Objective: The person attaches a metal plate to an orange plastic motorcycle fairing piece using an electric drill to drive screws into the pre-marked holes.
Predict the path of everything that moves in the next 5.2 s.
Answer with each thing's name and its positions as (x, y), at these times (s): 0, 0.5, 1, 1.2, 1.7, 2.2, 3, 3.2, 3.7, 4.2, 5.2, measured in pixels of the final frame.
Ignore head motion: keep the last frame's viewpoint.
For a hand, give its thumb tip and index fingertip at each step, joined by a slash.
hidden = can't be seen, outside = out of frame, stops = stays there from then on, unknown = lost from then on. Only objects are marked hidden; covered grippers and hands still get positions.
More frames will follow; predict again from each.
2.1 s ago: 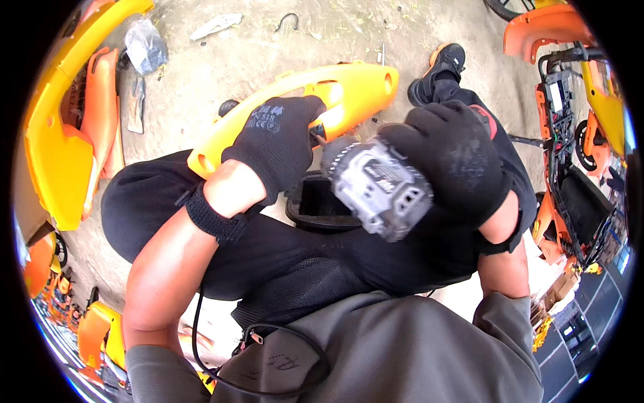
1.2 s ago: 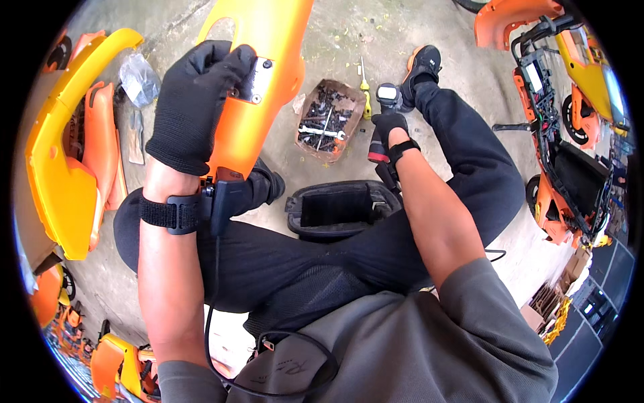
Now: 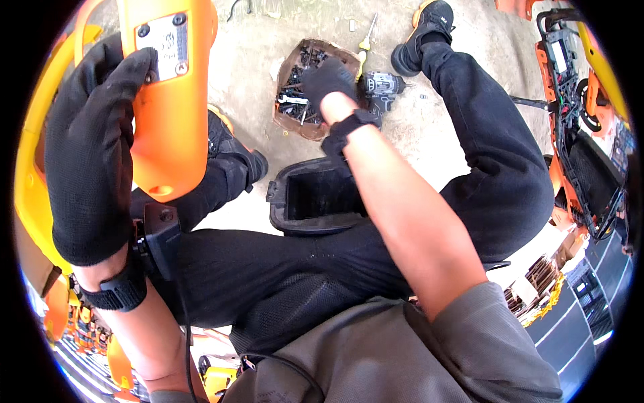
orange plastic fairing with metal QR plate: (166, 76) (165, 76) (172, 72) (173, 71) (175, 70) (178, 75) (180, 80) (182, 80) (180, 85) (180, 88) (190, 84)
left hand: (118, 98)/(134, 56) (121, 116)/(134, 85) (119, 122)/(138, 76) (122, 124)/(140, 80) (126, 124)/(141, 82) (127, 124)/(141, 78) (115, 128)/(132, 81) (112, 125)/(129, 75) (100, 125)/(123, 78) (106, 121)/(130, 74) (119, 125)/(137, 86)
right hand: (307, 70)/(319, 72) (297, 87)/(318, 82) (293, 94)/(313, 86) (298, 91)/(324, 81) (294, 96)/(307, 82) (292, 112)/(295, 108) (297, 125)/(295, 117) (290, 117)/(284, 107) (309, 113)/(312, 106) (314, 105)/(315, 95) (326, 109)/(326, 107)

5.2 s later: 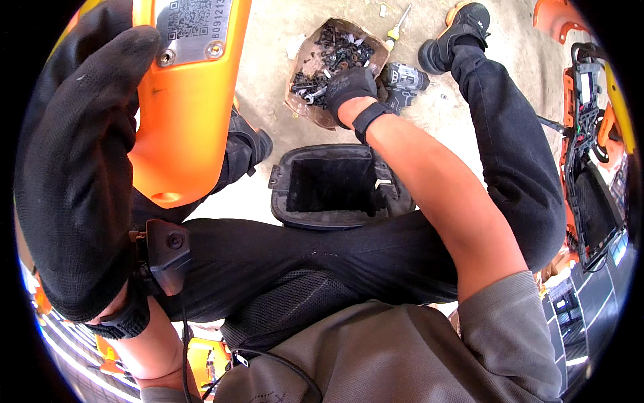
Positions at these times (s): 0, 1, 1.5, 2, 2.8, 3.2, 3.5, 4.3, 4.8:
silver wrench: (316, 95) (316, 95) hidden hidden hidden (323, 84) (325, 36) (324, 53) (324, 53)
left hand: (100, 120)/(124, 68) (94, 119)/(115, 63) (95, 116)/(121, 62) (92, 116)/(121, 63) (87, 124)/(118, 64) (88, 126)/(117, 65) (90, 128)/(117, 68) (92, 134)/(116, 76) (86, 141)/(109, 83)
right hand: (338, 94)/(338, 91) (316, 94)/(318, 86) (309, 110)/(310, 103) (312, 102)/(310, 82) (310, 107)/(304, 99) (310, 106)/(307, 104) (318, 60)/(314, 46) (312, 101)/(313, 102) (312, 105)/(312, 100)

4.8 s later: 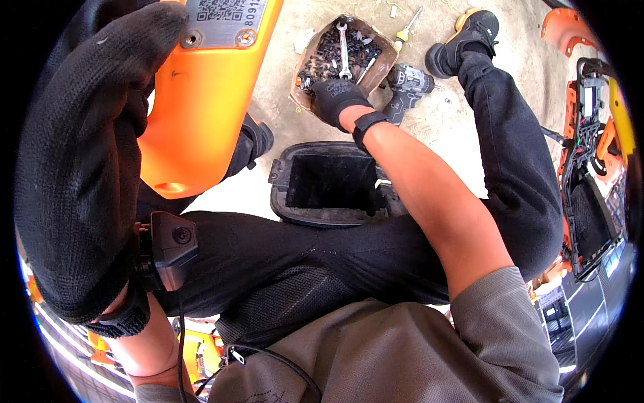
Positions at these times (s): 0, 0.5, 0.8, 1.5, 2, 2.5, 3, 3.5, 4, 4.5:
orange plastic fairing with metal QR plate: (209, 57) (209, 59) (209, 57) (206, 65) (211, 67) (205, 68) (206, 65) (212, 67) (206, 76) (203, 76)
left hand: (91, 117)/(121, 58) (97, 112)/(126, 55) (94, 119)/(121, 61) (94, 123)/(120, 70) (99, 122)/(123, 69) (101, 121)/(125, 69) (99, 125)/(123, 71) (101, 127)/(123, 75) (97, 135)/(118, 85) (105, 134)/(124, 89)
right hand: (320, 101)/(319, 95) (323, 87)/(314, 73) (344, 46)/(342, 39) (324, 91)/(326, 92) (327, 69)/(320, 59) (345, 54)/(345, 50) (342, 63)/(340, 62) (328, 83)/(322, 82) (341, 92)/(345, 90) (345, 60)/(346, 63)

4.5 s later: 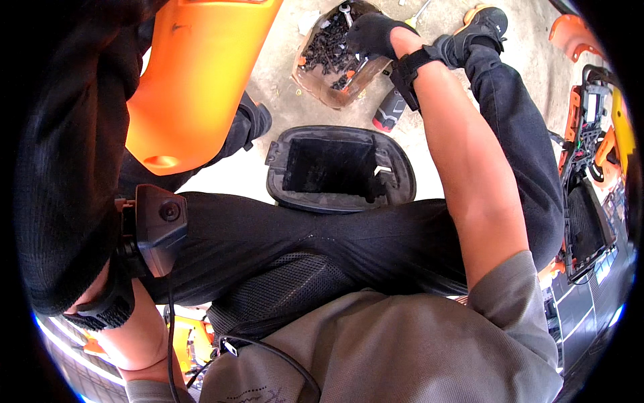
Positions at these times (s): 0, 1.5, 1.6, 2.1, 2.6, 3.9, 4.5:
orange plastic fairing with metal QR plate: (206, 42) (205, 38) (211, 28) (223, 9) (224, 7) (226, 7) (235, 13)
cardboard box of screws: (342, 53) (342, 53) (342, 53) (356, 53) (358, 59) stops
left hand: (97, 102)/(121, 56) (101, 87)/(127, 42) (105, 70)/(135, 25) (137, 38)/outside (117, 44)/outside (133, 24)/outside (135, 12)/outside
right hand: (348, 45)/(349, 48) (340, 38)/(352, 25) (324, 51)/(340, 29) (293, 80)/(294, 72) (311, 65)/(333, 51) (304, 75)/(316, 64) (357, 59)/(354, 61)

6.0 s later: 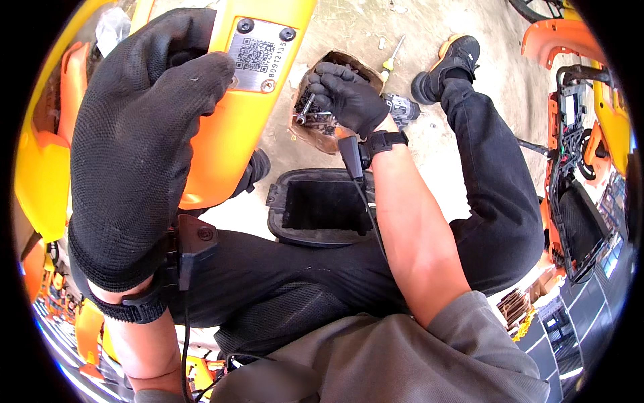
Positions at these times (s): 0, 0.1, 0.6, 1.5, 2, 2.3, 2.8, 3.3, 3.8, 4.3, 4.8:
orange plastic fairing with metal QR plate: (241, 81) (239, 80) (243, 61) (301, 47) (306, 54) (318, 74) (311, 73) (314, 63) (306, 78) (305, 70) (314, 59)
left hand: (207, 82)/(214, 59) (201, 79)/(210, 60) (214, 69)/(230, 40) (292, 98)/(310, 73) (290, 98)/(321, 69) (301, 111)/(335, 76) (297, 111)/(320, 86) (291, 89)/(311, 80) (298, 105)/(323, 84) (288, 106)/(311, 91) (292, 109)/(318, 76)
right hand: (329, 77)/(320, 67) (331, 75)/(321, 66) (330, 63)/(319, 51) (385, 114)/(339, 69) (410, 72)/(392, 53) (415, 64)/(396, 40) (415, 64)/(396, 38) (420, 51)/(404, 31) (391, 72)/(374, 51) (352, 105)/(344, 80) (323, 115)/(332, 91)

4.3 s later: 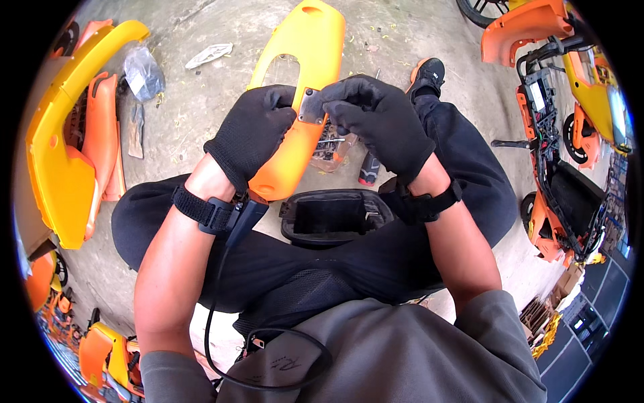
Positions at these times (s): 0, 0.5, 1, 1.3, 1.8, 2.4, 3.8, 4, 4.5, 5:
orange plastic fairing with metal QR plate: (304, 96) (308, 89) (322, 84) (318, 84) (312, 90) (308, 89) (314, 76) (313, 74) (308, 82) (308, 82)
left hand: (295, 117)/(308, 110) (298, 119)/(312, 100) (304, 126)/(319, 100) (304, 126)/(317, 102) (300, 126)/(314, 104) (302, 122)/(314, 102) (302, 121)/(313, 92) (304, 120)/(313, 91) (307, 118)/(316, 95) (310, 117)/(316, 95)
right hand: (333, 111)/(327, 99) (317, 123)/(321, 108) (322, 120)/(330, 113) (323, 121)/(332, 113) (320, 120)/(330, 115) (323, 118)/(330, 111) stops

